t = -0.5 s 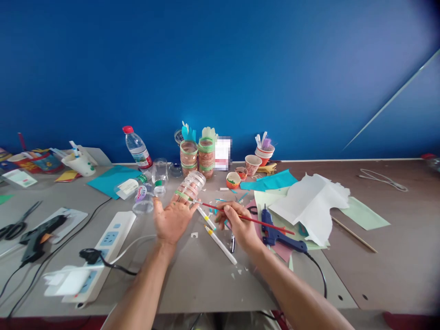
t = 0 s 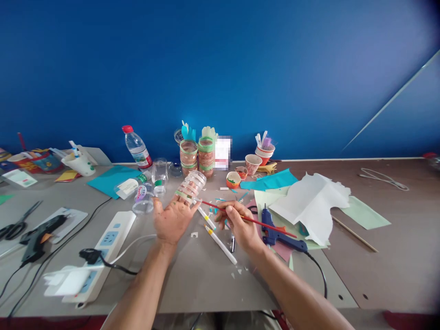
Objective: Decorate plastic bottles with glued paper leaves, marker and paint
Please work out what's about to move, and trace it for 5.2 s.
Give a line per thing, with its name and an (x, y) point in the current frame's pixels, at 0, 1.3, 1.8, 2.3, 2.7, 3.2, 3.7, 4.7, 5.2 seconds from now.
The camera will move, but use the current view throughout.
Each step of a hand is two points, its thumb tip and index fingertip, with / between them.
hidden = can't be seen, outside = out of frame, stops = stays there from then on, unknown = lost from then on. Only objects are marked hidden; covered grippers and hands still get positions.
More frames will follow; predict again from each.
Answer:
clear cut plastic bottle with green rim: (190, 188) (186, 186) (187, 187) (189, 186) (191, 187) (197, 191) hidden (200, 192) (198, 191)
red paintbrush: (245, 218) (243, 216) (243, 218) (241, 220) (254, 211) (251, 214) stops
left hand: (154, 194)/(178, 189) (152, 194)/(175, 185) (153, 194)/(175, 183) (153, 194)/(174, 189) (153, 194)/(177, 188) (160, 194)/(189, 185) unknown
right hand: (227, 206)/(220, 212) (223, 205)/(217, 211) (222, 206)/(216, 212) (221, 207)/(215, 211) (235, 201)/(229, 202) (228, 206)/(224, 206) (228, 206)/(223, 205) (223, 208)/(220, 209) (224, 208)/(222, 211)

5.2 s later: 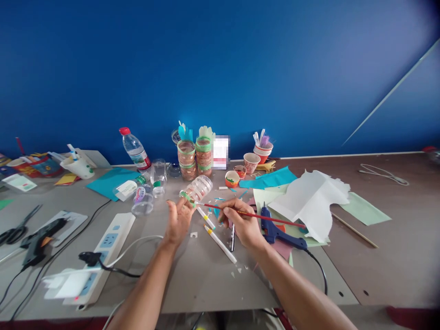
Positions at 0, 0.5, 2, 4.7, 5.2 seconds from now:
red paintbrush: (252, 214) (250, 206) (298, 141) (288, 140) (278, 142)
left hand: (168, 195)/(189, 193) (162, 193)/(185, 186) (173, 195)/(185, 185) (170, 196)/(188, 189) (168, 196)/(187, 188)
right hand: (222, 208)/(221, 210) (234, 201)/(230, 202) (269, 144)/(267, 147) (263, 143)/(266, 142) unknown

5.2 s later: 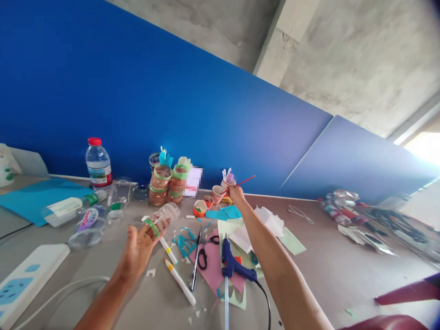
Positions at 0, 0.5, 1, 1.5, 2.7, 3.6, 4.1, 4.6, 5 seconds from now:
red paintbrush: (241, 181) (234, 181) (246, 186) (252, 209) (221, 251) (223, 254) (221, 257) (221, 255) (224, 249)
left hand: (130, 222)/(156, 215) (134, 223)/(158, 214) (128, 221)/(156, 214) (129, 220)/(159, 215) (139, 220)/(161, 215) (139, 221)/(163, 220) unknown

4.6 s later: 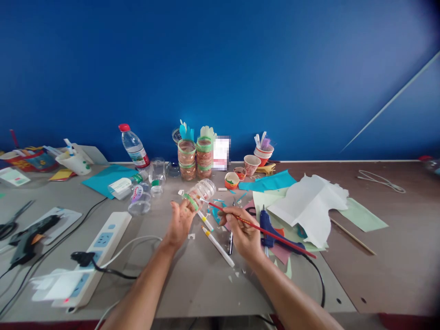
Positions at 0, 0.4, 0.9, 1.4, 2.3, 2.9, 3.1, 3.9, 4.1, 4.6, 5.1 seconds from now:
red paintbrush: (256, 227) (260, 222) (263, 210) (317, 184) (263, 147) (266, 147) (283, 147) (258, 210) (258, 218) stops
right hand: (230, 215)/(223, 213) (242, 207)/(235, 204) (242, 199)/(236, 202) (279, 172)/(273, 172) (253, 156)/(250, 160) (254, 155)/(253, 160) (261, 150)/(260, 156) (238, 204)/(234, 202) (235, 209)/(230, 209) stops

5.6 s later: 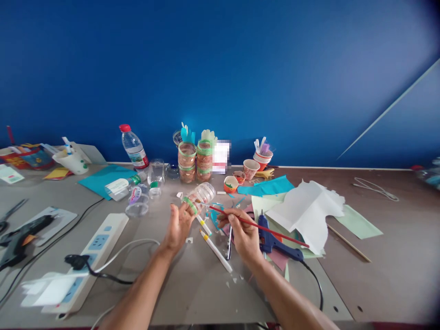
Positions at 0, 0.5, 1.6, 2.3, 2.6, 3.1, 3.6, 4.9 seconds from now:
clear cut plastic bottle with green rim: (199, 197) (197, 196) (193, 194) (192, 193) (190, 193) (193, 194) (197, 195) (190, 193)
red paintbrush: (254, 225) (254, 226) (252, 229) (247, 230) (250, 230) (250, 230) (250, 230) (248, 235)
left hand: (171, 198)/(194, 193) (166, 197)/(190, 193) (158, 196)/(185, 188) (159, 197)/(181, 185) (157, 196)/(179, 185) (158, 197)/(184, 186) (163, 198)/(188, 188) (156, 196)/(180, 186)
right hand: (230, 215)/(225, 213) (229, 216)/(224, 215) (229, 219)/(222, 217) (224, 219)/(217, 218) (225, 219)/(218, 217) (226, 219)/(217, 217) (225, 218)/(217, 216) (223, 223)/(214, 224)

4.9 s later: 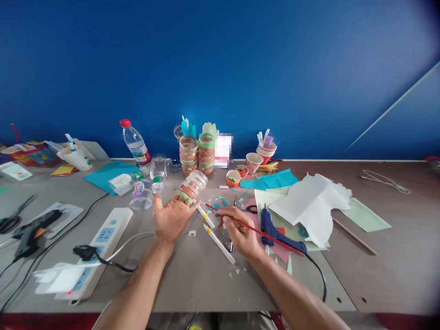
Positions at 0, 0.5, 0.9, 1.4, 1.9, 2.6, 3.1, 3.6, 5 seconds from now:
clear cut plastic bottle with green rim: (192, 187) (191, 186) (196, 189) (196, 189) (204, 191) (202, 190) (201, 189) hidden (199, 188)
red paintbrush: (250, 228) (250, 225) (253, 224) (253, 224) (256, 221) (258, 223) (261, 219) (261, 218) (260, 215)
left hand: (158, 191)/(182, 180) (157, 191)/(182, 179) (161, 191)/(188, 181) (162, 190)/(190, 181) (174, 190)/(199, 189) (171, 191)/(196, 186) (175, 192)/(197, 189) unknown
right hand: (225, 216)/(216, 217) (226, 214)/(217, 214) (227, 214)/(219, 213) (227, 213)/(218, 214) (230, 210)/(222, 211) (230, 211)/(222, 213) (233, 208)/(227, 209) stops

